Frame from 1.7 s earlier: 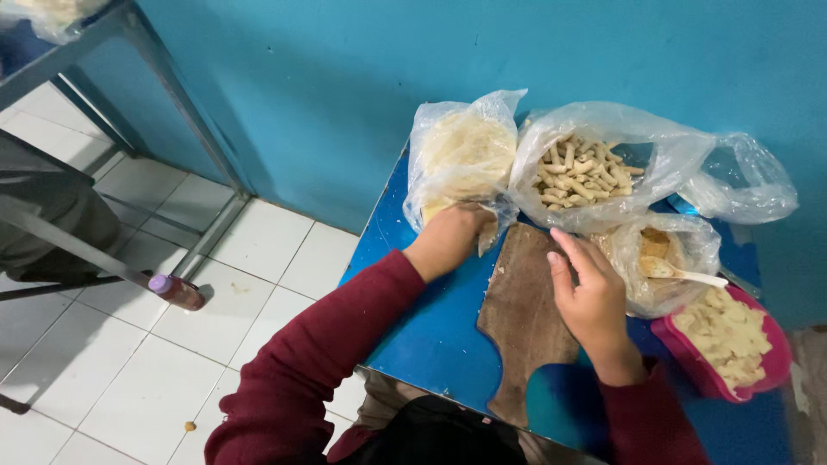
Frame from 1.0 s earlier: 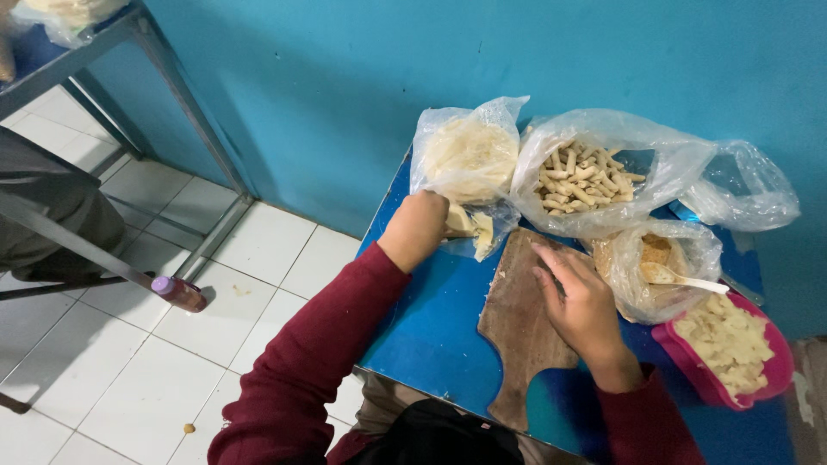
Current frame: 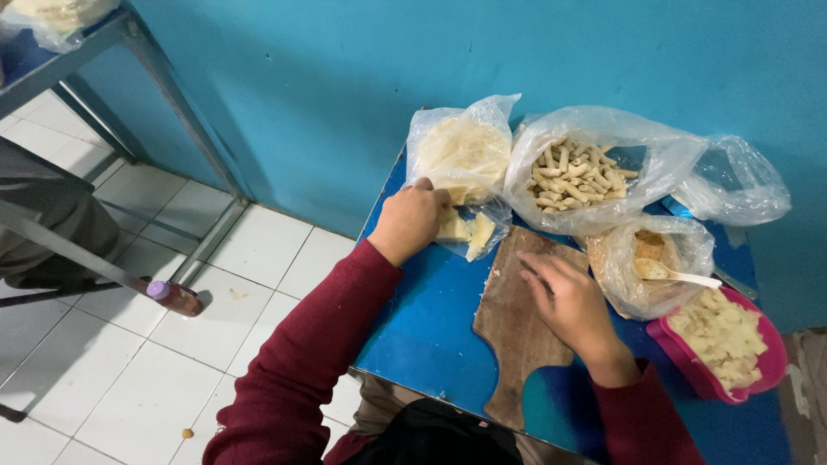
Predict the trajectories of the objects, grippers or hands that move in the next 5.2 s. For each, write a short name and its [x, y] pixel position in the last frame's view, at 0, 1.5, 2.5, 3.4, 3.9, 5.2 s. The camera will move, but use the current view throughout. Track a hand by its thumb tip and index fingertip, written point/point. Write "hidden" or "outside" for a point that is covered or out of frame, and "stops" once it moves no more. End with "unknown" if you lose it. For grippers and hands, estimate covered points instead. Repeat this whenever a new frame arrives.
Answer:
stack of pale pastry wrappers: [451, 220] [532, 252] [535, 275] [534, 260] stops
left hand: [441, 209]/[443, 203] [508, 241]/[525, 229] [517, 256]/[523, 254] [520, 267]/[542, 258] [522, 276]/[541, 257] [509, 257]/[519, 254]
right hand: [525, 274]/[521, 253] [510, 313]/[511, 303] [552, 267]/[558, 261] [537, 279]/[544, 265] [534, 278]/[540, 264] [600, 258]/[595, 256]

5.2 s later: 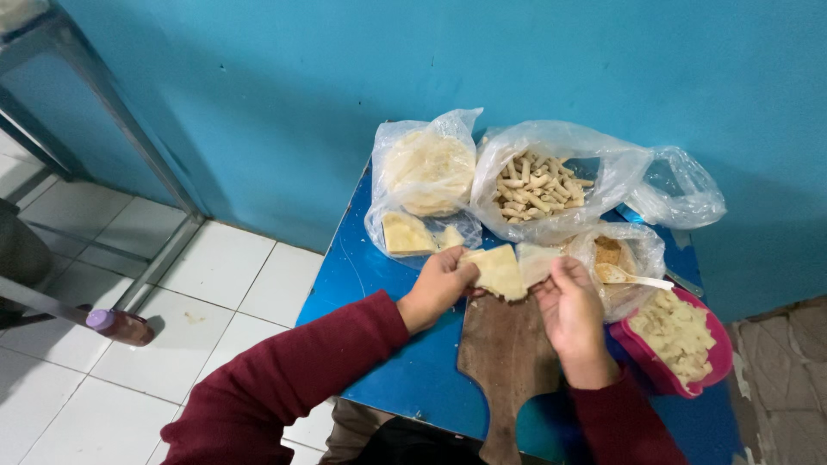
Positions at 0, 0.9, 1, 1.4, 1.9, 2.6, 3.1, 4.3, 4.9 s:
stack of pale pastry wrappers: [498, 271] [486, 258] [490, 263] [496, 266] [500, 267] [496, 279] [498, 278] [475, 246] [483, 257]
torn lacy wrapper sheet: [538, 262] [499, 305] stops
thin pastry wrapper sheet: hidden hidden hidden hidden hidden hidden [521, 273] [505, 289] [510, 291]
left hand: [478, 267]/[486, 263] [472, 262]/[489, 247] [478, 269]/[494, 257] [488, 280]/[501, 267] [486, 274]/[503, 269] [485, 280]/[484, 274] [482, 275]/[488, 270] [453, 250]/[464, 240] [465, 255]/[474, 246]
right hand: [563, 264]/[558, 262] [508, 287]/[517, 271] [497, 292]/[506, 273] [502, 289]/[506, 274] [504, 286]/[511, 272] [515, 280]/[513, 279] [540, 269]/[532, 267] [515, 306]/[514, 301] [504, 325]/[509, 313]

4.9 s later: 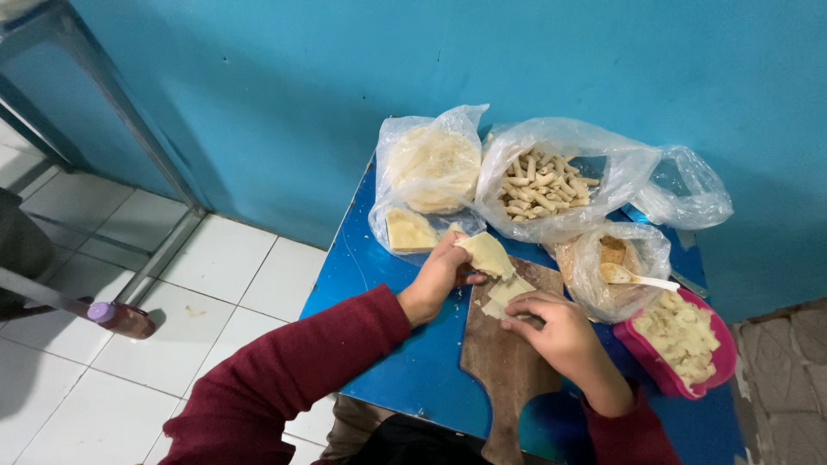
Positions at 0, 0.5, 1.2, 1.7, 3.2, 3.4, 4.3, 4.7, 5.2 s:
stack of pale pastry wrappers: [486, 254] [491, 260] [504, 279] [508, 278] [506, 275] [504, 269] [469, 249] [470, 248] [509, 266]
left hand: [468, 252]/[477, 243] [471, 258]/[480, 252] [494, 285]/[499, 280] [497, 285]/[495, 288] [487, 264]/[492, 267] [503, 285]/[500, 273] [457, 241]/[461, 232] [459, 241]/[462, 232] [487, 259]/[497, 256]
right hand: [506, 324]/[511, 311] [537, 292]/[536, 277] [514, 286]/[518, 279] [526, 280]/[522, 274] [497, 308]/[513, 286] [516, 293]/[517, 283] [526, 318]/[527, 310] [518, 337]/[511, 324] [529, 309]/[536, 291]

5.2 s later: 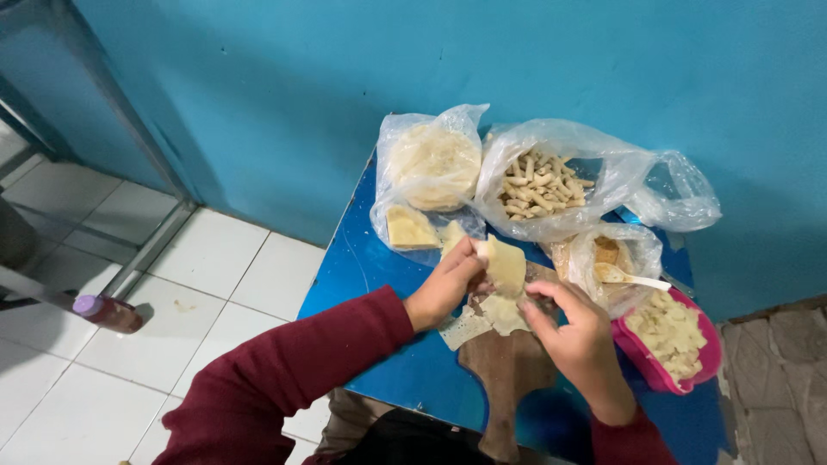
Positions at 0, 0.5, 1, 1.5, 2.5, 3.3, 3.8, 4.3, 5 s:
stack of pale pastry wrappers: [504, 265] [507, 266] [499, 271] [476, 254] [487, 261] [498, 276] [480, 257] [484, 270] [532, 295]
thin pastry wrapper sheet: hidden hidden [517, 285] [513, 307] [509, 317] stops
fan-shaped pastry wrapper sheet: hidden hidden hidden hidden hidden [536, 287] [496, 358] [503, 344] [507, 345]
left hand: [483, 257]/[493, 254] [503, 283]/[500, 269] [490, 274]/[485, 268] [466, 249]/[463, 249] [460, 241]/[474, 248] [503, 289]/[491, 288] [481, 260]/[474, 231] [487, 271]/[485, 239] [444, 340]/[464, 310]
right hand: [524, 307]/[532, 289] [523, 285]/[517, 271] [539, 276]/[534, 270] [547, 309]/[546, 304] [501, 356]/[508, 333] [565, 294]/[566, 288] [497, 342]/[500, 335] [509, 332]/[525, 331] [554, 304]/[556, 294]

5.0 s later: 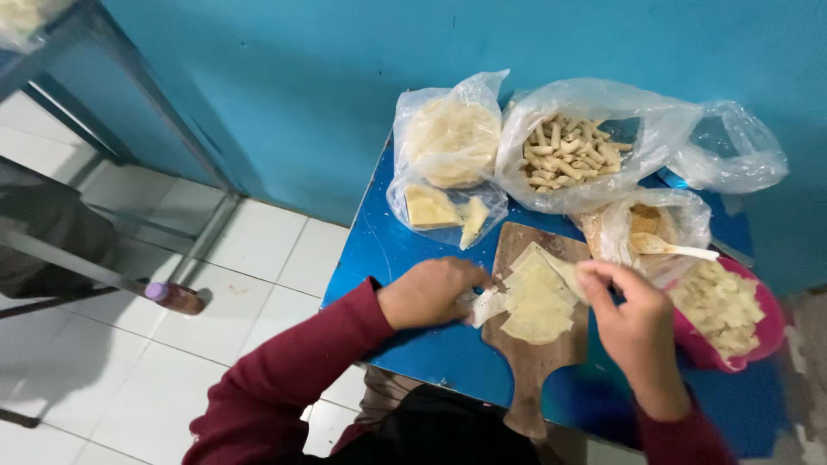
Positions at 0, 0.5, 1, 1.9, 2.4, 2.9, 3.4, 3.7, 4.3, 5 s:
stack of pale pastry wrappers: [563, 270] [539, 225] [536, 226] [534, 226] [535, 225] [535, 225] [535, 225] [535, 225] [536, 228] [547, 247]
torn lacy wrapper sheet: [483, 306] [487, 230] hidden hidden hidden hidden hidden hidden hidden hidden
small wedge of pastry wrappers: [473, 220] [473, 220] [473, 220] [460, 219] [492, 207] [464, 219] [467, 205] [469, 196] [470, 204] [471, 214]
left hand: [473, 317]/[492, 287] [473, 225]/[478, 220] [415, 221]/[423, 201] [461, 202]/[456, 200] [478, 194]/[473, 193] [457, 211]/[452, 208] [457, 216]/[458, 213] [465, 182]/[467, 189] [482, 250]/[488, 231] [524, 249]/[534, 245]
right hand: [588, 278]/[590, 268] [553, 230]/[551, 224] [553, 241]/[549, 231] [548, 242]/[549, 230] [542, 241]/[535, 230] [537, 245]/[534, 235] [537, 246]/[534, 236] [538, 245]/[535, 235] [545, 243]/[548, 225] [566, 228]/[551, 227]

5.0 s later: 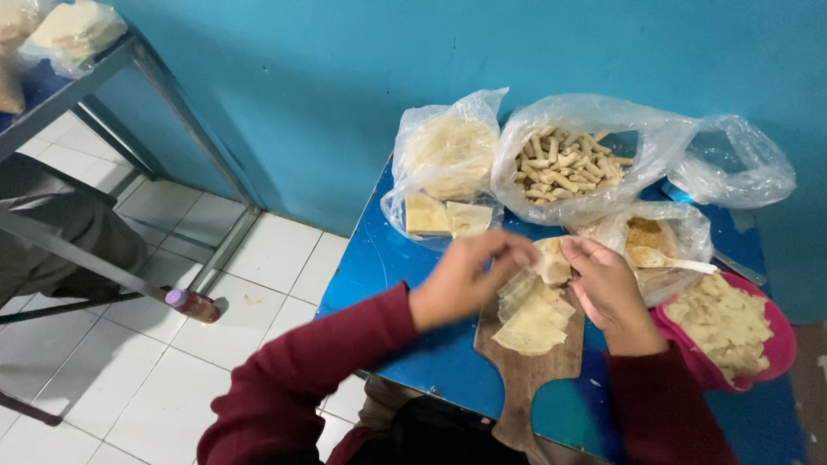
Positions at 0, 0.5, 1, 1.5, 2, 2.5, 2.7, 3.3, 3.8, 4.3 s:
stack of pale pastry wrappers: [552, 261] [551, 264] [553, 265] [544, 263] [538, 270] [544, 276] [540, 275] [533, 264] [537, 264] [543, 258]
right hand: [571, 243]/[556, 242] [575, 253]/[566, 249] [579, 251]/[568, 246] [557, 261]/[558, 250] [547, 263]/[547, 249] [555, 261]/[547, 260] [555, 262]/[548, 260] [552, 255]/[552, 256] [555, 255]/[555, 255] [541, 267]/[552, 252]

